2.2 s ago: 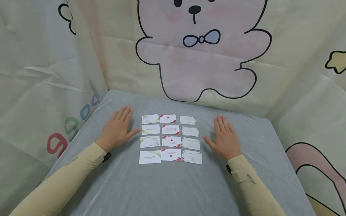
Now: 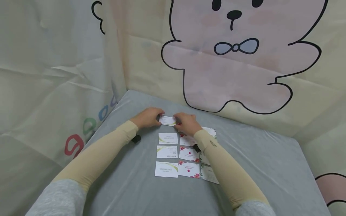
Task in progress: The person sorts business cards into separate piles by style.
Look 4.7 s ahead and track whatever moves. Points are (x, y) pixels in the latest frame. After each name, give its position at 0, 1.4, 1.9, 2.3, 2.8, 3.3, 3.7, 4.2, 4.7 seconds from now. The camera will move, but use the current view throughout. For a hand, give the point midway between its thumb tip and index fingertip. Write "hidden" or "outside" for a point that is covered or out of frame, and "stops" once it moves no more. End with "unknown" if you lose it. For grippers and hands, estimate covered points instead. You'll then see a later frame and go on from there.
white card with yellow-green curves: (168, 139) (169, 136) (169, 121) (169, 121) (169, 121) (169, 120) (169, 120) (169, 120) hidden
white card with yellow-green curves: (167, 152) (167, 152) (167, 152) (167, 152) (167, 152) (167, 152) (167, 151) (168, 133) (169, 120)
left hand: (165, 119) (164, 134) (164, 119) (165, 119) (165, 118) (165, 148) (164, 151) (165, 133) (166, 118)
right hand: (176, 121) (177, 137) (176, 122) (177, 121) (177, 121) (177, 148) (175, 153) (176, 134) (176, 121)

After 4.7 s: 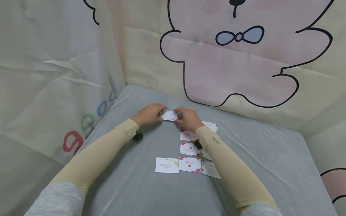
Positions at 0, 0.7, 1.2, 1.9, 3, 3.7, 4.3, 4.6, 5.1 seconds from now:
white card with yellow-green curves: (167, 165) (167, 165) (167, 165) (166, 162) (170, 115) (169, 115) (169, 115) (169, 115) hidden
left hand: (166, 114) (167, 114) (166, 132) (162, 162) (167, 113) (166, 114) (166, 114) (166, 114) (184, 121)
right hand: (176, 116) (177, 116) (178, 133) (176, 164) (177, 116) (176, 115) (176, 115) (176, 116) (196, 122)

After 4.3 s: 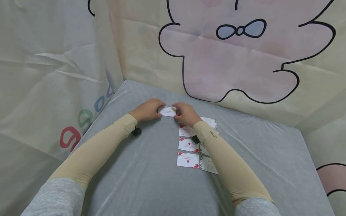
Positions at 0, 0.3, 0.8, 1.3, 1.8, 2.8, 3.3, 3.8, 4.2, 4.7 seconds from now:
red floral business card: (186, 131) (186, 131) (186, 131) (186, 131) (186, 131) (190, 131) (190, 130) (188, 121) (188, 114) (187, 115)
left hand: (165, 110) (165, 111) (183, 117) (185, 116) (185, 113) (188, 132) (186, 130) (185, 119) (184, 112) (184, 113)
right hand: (175, 111) (175, 112) (196, 119) (195, 118) (195, 115) (200, 133) (198, 132) (196, 123) (195, 114) (194, 115)

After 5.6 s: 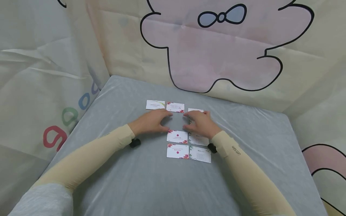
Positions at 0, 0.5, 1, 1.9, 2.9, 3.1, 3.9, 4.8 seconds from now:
red floral business card: (177, 137) (177, 136) (177, 135) (176, 129) (175, 107) stops
left hand: (173, 122) (173, 135) (172, 135) (171, 127) (172, 105) (172, 105) (171, 111) (173, 153)
right hand: (186, 121) (185, 134) (184, 137) (183, 129) (182, 107) (182, 107) (184, 110) (185, 150)

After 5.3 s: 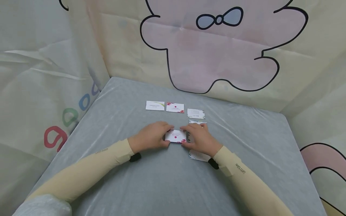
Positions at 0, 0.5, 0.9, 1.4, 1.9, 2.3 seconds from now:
red floral business card: (176, 136) (176, 112) (175, 108) (175, 108) (175, 108) (179, 108)
left hand: (173, 135) (174, 111) (173, 106) (173, 106) (173, 106) (181, 108)
right hand: (184, 137) (184, 113) (184, 107) (182, 107) (182, 107) (195, 109)

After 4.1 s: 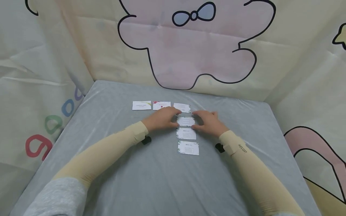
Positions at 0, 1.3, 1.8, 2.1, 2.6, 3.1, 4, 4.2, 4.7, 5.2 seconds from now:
green leaf business card: (186, 121) (182, 110) (182, 107) (181, 108) (182, 107) (182, 107) (182, 107) hidden hidden hidden
green leaf business card: (187, 134) (187, 134) (187, 134) (187, 134) (187, 134) (186, 133) (182, 114) (182, 110) stops
left hand: (182, 119) (179, 108) (178, 106) (178, 106) (179, 114) (184, 133) (179, 114) (178, 109) (178, 105) (178, 105)
right hand: (194, 119) (190, 109) (189, 107) (189, 107) (192, 116) (195, 135) (189, 116) (188, 111) (188, 107) (188, 107)

